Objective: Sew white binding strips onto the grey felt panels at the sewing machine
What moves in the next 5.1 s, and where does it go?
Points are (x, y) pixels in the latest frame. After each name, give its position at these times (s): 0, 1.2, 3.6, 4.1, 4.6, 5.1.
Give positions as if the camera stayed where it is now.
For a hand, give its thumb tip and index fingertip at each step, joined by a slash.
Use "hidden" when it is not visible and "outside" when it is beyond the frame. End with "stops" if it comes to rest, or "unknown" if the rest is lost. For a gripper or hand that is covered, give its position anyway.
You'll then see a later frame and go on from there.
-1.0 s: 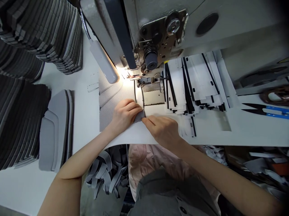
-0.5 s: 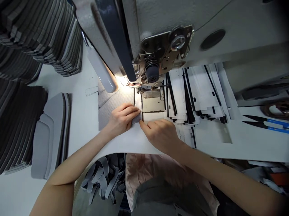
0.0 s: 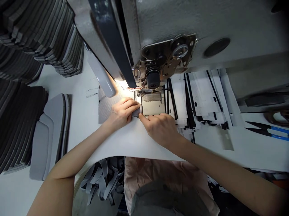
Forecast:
grey felt panel with white binding: (114, 101) (110, 94) hidden hidden hidden hidden
orange fabric strip: hidden hidden hidden hidden (165, 192) (123, 184)
small curved grey felt panel: (49, 136) (49, 136) (49, 136) (49, 136) (41, 143) (108, 182)
left hand: (133, 108)/(141, 106) (133, 97)/(136, 98) outside (76, 137)/(73, 130) (33, 150)/(34, 134) (95, 131)/(101, 117)
right hand: (150, 119)/(141, 117) (147, 109)/(139, 104) unknown

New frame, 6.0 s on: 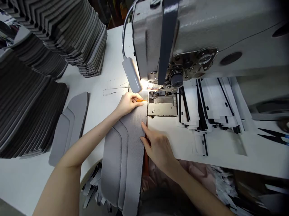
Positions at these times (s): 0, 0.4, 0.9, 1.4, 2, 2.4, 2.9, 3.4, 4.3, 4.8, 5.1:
orange fabric strip: (146, 161) (147, 158) (146, 156) (154, 151) (155, 156) (155, 155) (155, 157) (155, 158) (155, 156) hidden hidden
small curved grey felt panel: (126, 155) (127, 148) (128, 147) (134, 142) (135, 148) (136, 150) (134, 154) (133, 155) (137, 153) (133, 155) (133, 152)
white binding strip with black edge: hidden hidden hidden hidden hidden hidden (209, 96) (201, 128) (225, 138) (153, 153) (152, 151)
left hand: (144, 104)/(142, 101) (145, 103)/(142, 102) (144, 101)/(142, 102) (149, 97)/(145, 95) (148, 111)/(155, 106) (147, 111)/(155, 106) (148, 111)/(155, 107) (147, 109)/(152, 108) (145, 107)/(149, 107) (148, 110)/(153, 106) (148, 112)/(156, 107)
right hand: (144, 138)/(140, 124) (145, 135)/(140, 123) (147, 133)/(140, 122) (154, 130)/(148, 117) (153, 127)/(147, 116) (187, 109)/(190, 108) (197, 103)/(200, 99) (164, 133)/(158, 132) (238, 148)/(229, 139) (153, 124)/(152, 113) (152, 126)/(152, 112)

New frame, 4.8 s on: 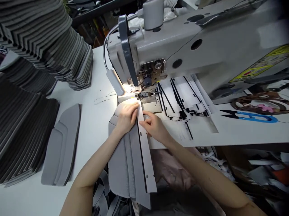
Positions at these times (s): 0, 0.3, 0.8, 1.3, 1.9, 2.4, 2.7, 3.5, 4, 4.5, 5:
small curved grey felt panel: (127, 151) (127, 150) (126, 145) (127, 140) (128, 132) (127, 129) (126, 127) (123, 117) (123, 112) (122, 107) (123, 104)
white binding strip with black edge: (145, 147) (145, 146) (143, 141) (142, 134) (143, 130) (143, 128) (141, 126) (139, 116) (140, 111) (139, 106) (139, 101)
left hand: (136, 110)/(140, 107) (136, 112)/(142, 107) (138, 112)/(142, 110) (138, 106)/(142, 106) (141, 130)/(146, 119) (141, 128)/(146, 117) (140, 124)/(145, 113) (139, 118)/(145, 109) (138, 110)/(143, 106) (139, 113)/(144, 107) (140, 109)/(143, 106)
right hand: (141, 121)/(140, 113) (141, 123)/(140, 112) (150, 148)/(145, 134) (150, 158)/(147, 136) (152, 159)/(147, 139) (151, 156)/(146, 137) (149, 150)/(143, 134) (144, 133)/(141, 121) (143, 138)/(142, 124) (143, 128)/(141, 117) (142, 119)/(143, 106)

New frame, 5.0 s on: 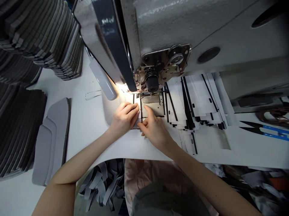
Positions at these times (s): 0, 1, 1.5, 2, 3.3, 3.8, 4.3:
small curved grey felt panel: (117, 104) (117, 97) (119, 92) (120, 93) hidden (93, 162) hidden
large grey felt panel: hidden hidden hidden hidden hidden outside (108, 197)
left hand: (138, 112)/(142, 108) (133, 103)/(139, 104) (132, 101)/(136, 102) (131, 96)/(135, 99) outside outside (112, 107)/(118, 112)
right hand: (140, 123)/(142, 106) (148, 113)/(144, 118) (146, 108)/(138, 102) (145, 110)/(140, 107) unknown

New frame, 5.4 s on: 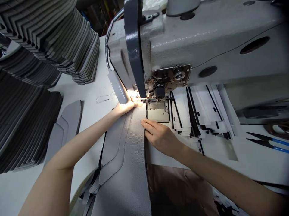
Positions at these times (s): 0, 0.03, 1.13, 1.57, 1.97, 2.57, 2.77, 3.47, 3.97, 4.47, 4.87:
large grey felt panel: (126, 161) (125, 161) (123, 164) (118, 175) (118, 174) (120, 167) (122, 166) (123, 153) (124, 143) (124, 134) (125, 128)
long white binding strip with black edge: hidden hidden (224, 100) (224, 106) (143, 171) (143, 165) (143, 164) (144, 148) (143, 138) (142, 129) (143, 124)
left hand: (143, 104)/(139, 103) (143, 104)/(140, 103) (138, 115)/(146, 111) (138, 116)/(146, 112) (137, 115)/(144, 114) (141, 121)/(147, 120) (142, 121)/(147, 120) (144, 114)/(147, 114) (145, 113)/(145, 116) (145, 110)/(145, 112) (145, 116)/(145, 118)
right hand: (148, 129)/(144, 130) (148, 129)/(144, 130) (213, 109)/(211, 110) (214, 118)/(212, 115) (138, 213)/(133, 199) unknown

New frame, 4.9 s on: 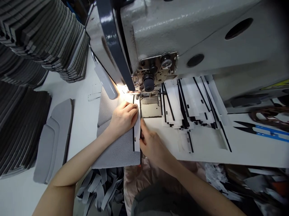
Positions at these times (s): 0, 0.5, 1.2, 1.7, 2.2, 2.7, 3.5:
large grey felt panel: (117, 125) (118, 118) (116, 109) (117, 110) (116, 110) (117, 109) (114, 103)
long white binding strip with black edge: (137, 120) (137, 115) (138, 108) (138, 107) (137, 108) (137, 106) (137, 99)
left hand: (138, 112)/(139, 114) (138, 107)/(138, 111) (137, 104)/(137, 108) (139, 123)/(142, 120) (134, 126)/(141, 126) (133, 123)/(141, 121) (134, 108)/(140, 107)
right hand: (140, 139)/(140, 118) (142, 137)/(143, 115) (142, 121)/(146, 100) (139, 129)/(146, 106) (142, 129)/(141, 124) (149, 131)/(139, 128) (149, 118)/(139, 115)

